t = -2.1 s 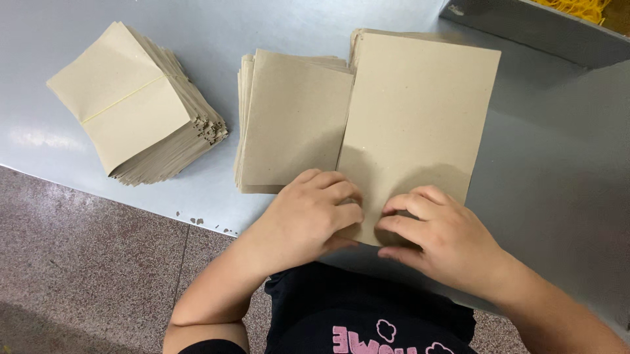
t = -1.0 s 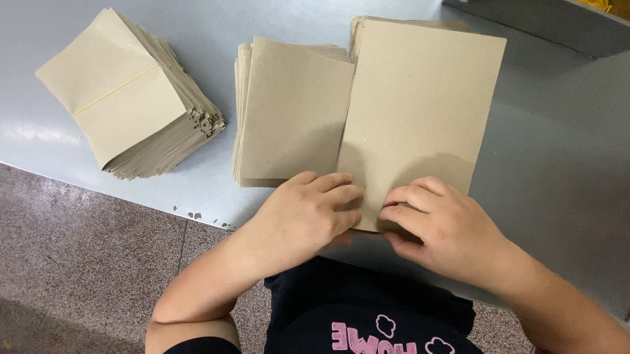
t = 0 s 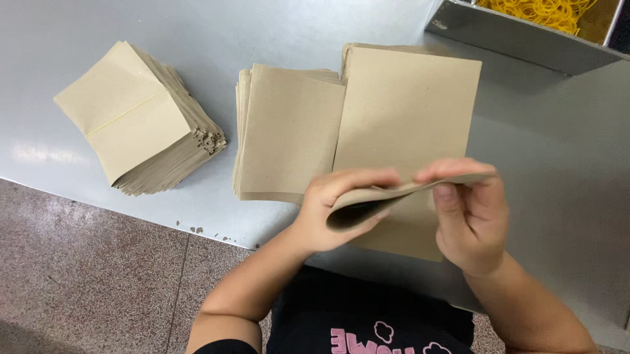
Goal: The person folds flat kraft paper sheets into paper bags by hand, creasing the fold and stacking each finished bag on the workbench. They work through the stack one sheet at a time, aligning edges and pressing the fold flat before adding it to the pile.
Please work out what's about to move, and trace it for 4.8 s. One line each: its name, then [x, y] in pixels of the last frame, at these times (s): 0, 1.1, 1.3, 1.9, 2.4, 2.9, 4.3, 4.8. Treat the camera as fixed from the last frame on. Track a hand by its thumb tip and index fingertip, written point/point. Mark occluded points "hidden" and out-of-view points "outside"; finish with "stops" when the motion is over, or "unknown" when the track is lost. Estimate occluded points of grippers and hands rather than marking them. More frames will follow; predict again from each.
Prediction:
kraft paper sheet: [404, 192] [316, 155] [287, 139] stops
kraft paper sheet: [406, 149] [406, 149] [406, 149] [406, 149] [405, 143] [406, 149] [440, 182] [412, 190]
left hand: [385, 212]/[385, 177] [299, 176]/[286, 136] [272, 148]/[245, 105] [350, 264]/[369, 226] [362, 223]/[359, 211] [348, 253]/[349, 227] [394, 222]/[395, 155] [386, 213]/[390, 180]
right hand: [438, 192]/[444, 170] [405, 210]/[435, 173] [374, 261]/[377, 221] [386, 254]/[385, 227] [385, 253]/[382, 218] [388, 259]/[384, 222] [452, 202]/[493, 149] [442, 189]/[441, 175]

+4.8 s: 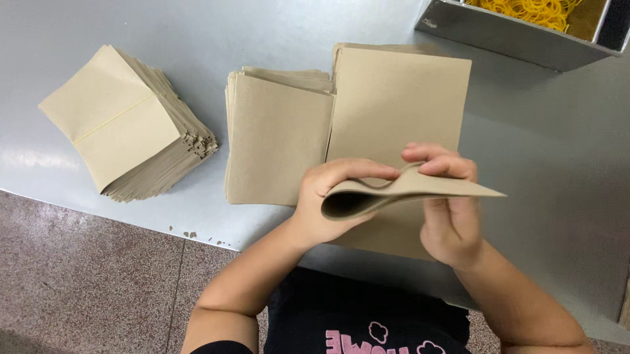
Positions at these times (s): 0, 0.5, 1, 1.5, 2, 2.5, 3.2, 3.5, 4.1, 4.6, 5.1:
kraft paper sheet: [406, 190] [412, 230] [472, 249] [276, 149] [281, 160] [281, 160] [281, 160] [281, 160] [281, 160] hidden hidden
kraft paper sheet: [396, 148] [396, 148] [396, 148] [396, 148] [396, 148] [397, 145] [396, 182] [384, 192] [383, 239] [277, 155] [282, 140]
left hand: [380, 213]/[383, 180] [388, 247]/[407, 228] [373, 284]/[371, 271] [252, 150]/[219, 105] [349, 262]/[359, 224] [362, 226]/[360, 199] [375, 192]/[384, 165] [365, 192]/[371, 180] [362, 254]/[369, 202] [268, 171]/[229, 122] [320, 229]/[302, 140]
right hand: [435, 188]/[434, 174] [413, 239]/[431, 199] [512, 193]/[512, 189] [392, 238]/[411, 210] [383, 261]/[388, 232] [390, 242]/[389, 225] [434, 181]/[432, 153] [452, 187]/[472, 152] [405, 186]/[420, 187] [374, 259]/[376, 228] [404, 243]/[400, 231]

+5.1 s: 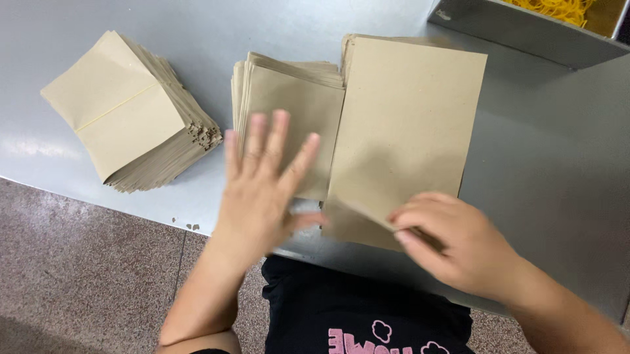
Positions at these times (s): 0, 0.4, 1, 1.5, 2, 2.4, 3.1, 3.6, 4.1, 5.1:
kraft paper sheet: [404, 143] [432, 164] [403, 185] [415, 224] [288, 131] [290, 129] [290, 129] [290, 129] [290, 129] hidden
kraft paper sheet: hidden [404, 146] [404, 146] [404, 146] [404, 146] [404, 146] [406, 142] [426, 191] [422, 185] [284, 126]
left hand: [324, 224]/[309, 133] [390, 196]/[381, 145] [366, 187]/[366, 170] [359, 250]/[327, 247] [256, 136]/[212, 89] [293, 151]/[257, 105] [354, 234]/[356, 220] [402, 219]/[409, 159] [380, 192]/[381, 167] [253, 145]/[232, 111]
right hand: [409, 240]/[406, 229] [477, 186]/[499, 149] [455, 184]/[471, 149] [451, 152]/[469, 160] [368, 251]/[383, 215] [373, 250]/[378, 227] [376, 250]/[377, 219] [465, 204]/[497, 164] [464, 175]/[462, 162] [383, 237]/[404, 194]

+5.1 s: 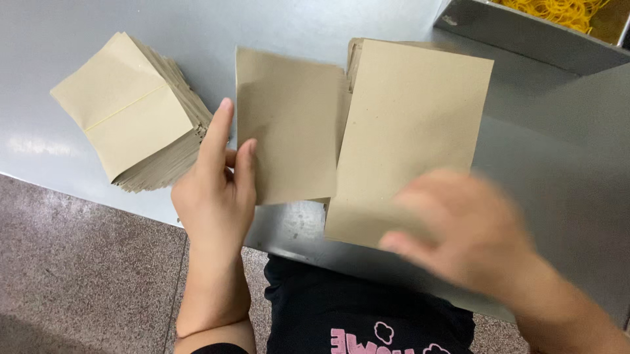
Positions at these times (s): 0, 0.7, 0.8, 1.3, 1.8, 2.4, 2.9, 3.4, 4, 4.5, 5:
kraft paper sheet: [408, 149] [408, 149] [408, 149] [411, 146] [412, 144] [411, 142] [413, 138] [424, 178] [398, 187] [481, 196] [285, 130]
left hand: [259, 147]/[239, 113] [342, 228]/[341, 191] [349, 250]/[356, 220] [342, 246]/[347, 221] [332, 235]/[332, 225] [344, 230]/[341, 207] [348, 223]/[356, 207] [393, 217]/[384, 151] [366, 191]/[368, 176] [357, 274]/[331, 276] [256, 147]/[212, 97]
right hand: [387, 240]/[409, 197] [381, 255]/[381, 229] [383, 256]/[382, 226] [381, 260]/[380, 225] [384, 252]/[380, 231] [384, 240]/[392, 233] [375, 249]/[382, 223] [466, 211]/[514, 161] [451, 188]/[462, 153] [556, 146]/[545, 155] [377, 252]/[391, 216]

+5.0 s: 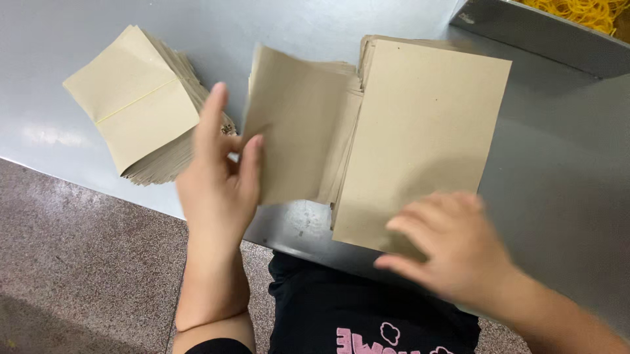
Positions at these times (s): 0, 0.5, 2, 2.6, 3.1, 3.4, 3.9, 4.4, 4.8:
kraft paper sheet: [293, 128] [304, 143] [304, 143] hidden hidden hidden hidden hidden hidden
kraft paper sheet: [421, 149] [421, 149] [423, 228] [323, 134] [304, 135] stops
kraft paper sheet: hidden hidden [421, 152] [421, 152] [421, 152] [423, 146] [421, 206] [421, 184] [388, 263]
left hand: [264, 144]/[221, 93] [337, 234]/[348, 182] [399, 234]/[413, 217] [260, 181]/[258, 200] [312, 204]/[294, 180] [361, 245]/[359, 226] [394, 237]/[390, 144] [383, 187]/[385, 169] [400, 224]/[373, 235]
right hand: [382, 253]/[398, 217] [387, 255]/[389, 231] [429, 220]/[444, 201] [413, 230]/[432, 197] [376, 252]/[382, 223] [385, 251]/[387, 224] [466, 222]/[482, 195] [459, 184]/[467, 158] [406, 196]/[413, 194]

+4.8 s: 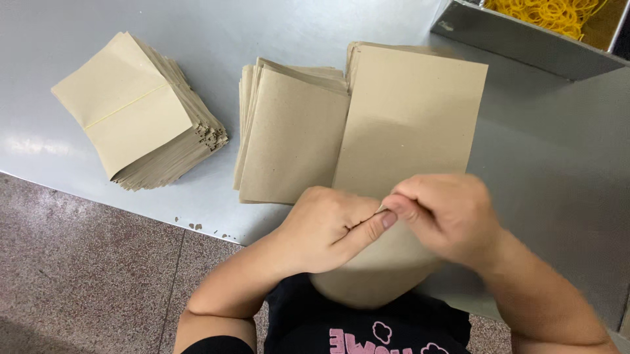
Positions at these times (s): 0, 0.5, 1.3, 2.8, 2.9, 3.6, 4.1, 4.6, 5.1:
kraft paper sheet: [379, 261] [361, 211] [290, 145] [290, 145] hidden hidden hidden hidden hidden
kraft paper sheet: [406, 149] [406, 149] [398, 208] [361, 216] [299, 157] [292, 148] stops
kraft paper sheet: hidden hidden [407, 143] [407, 143] [407, 143] [407, 143] [407, 143] [406, 150] [422, 179]
left hand: [390, 222]/[364, 234] [323, 192]/[310, 138] [370, 243]/[341, 131] [303, 190]/[308, 168] [239, 155]/[227, 134] [335, 232]/[349, 187] [347, 239]/[354, 224] [364, 233]/[345, 169] [394, 204]/[393, 167]
right hand: [395, 195]/[401, 194] [410, 191]/[433, 174] [466, 240]/[456, 223] [399, 178]/[416, 163] [388, 202]/[405, 173] [375, 257]/[379, 222] [379, 253]/[378, 222] [400, 228]/[398, 213] [444, 186]/[473, 136]

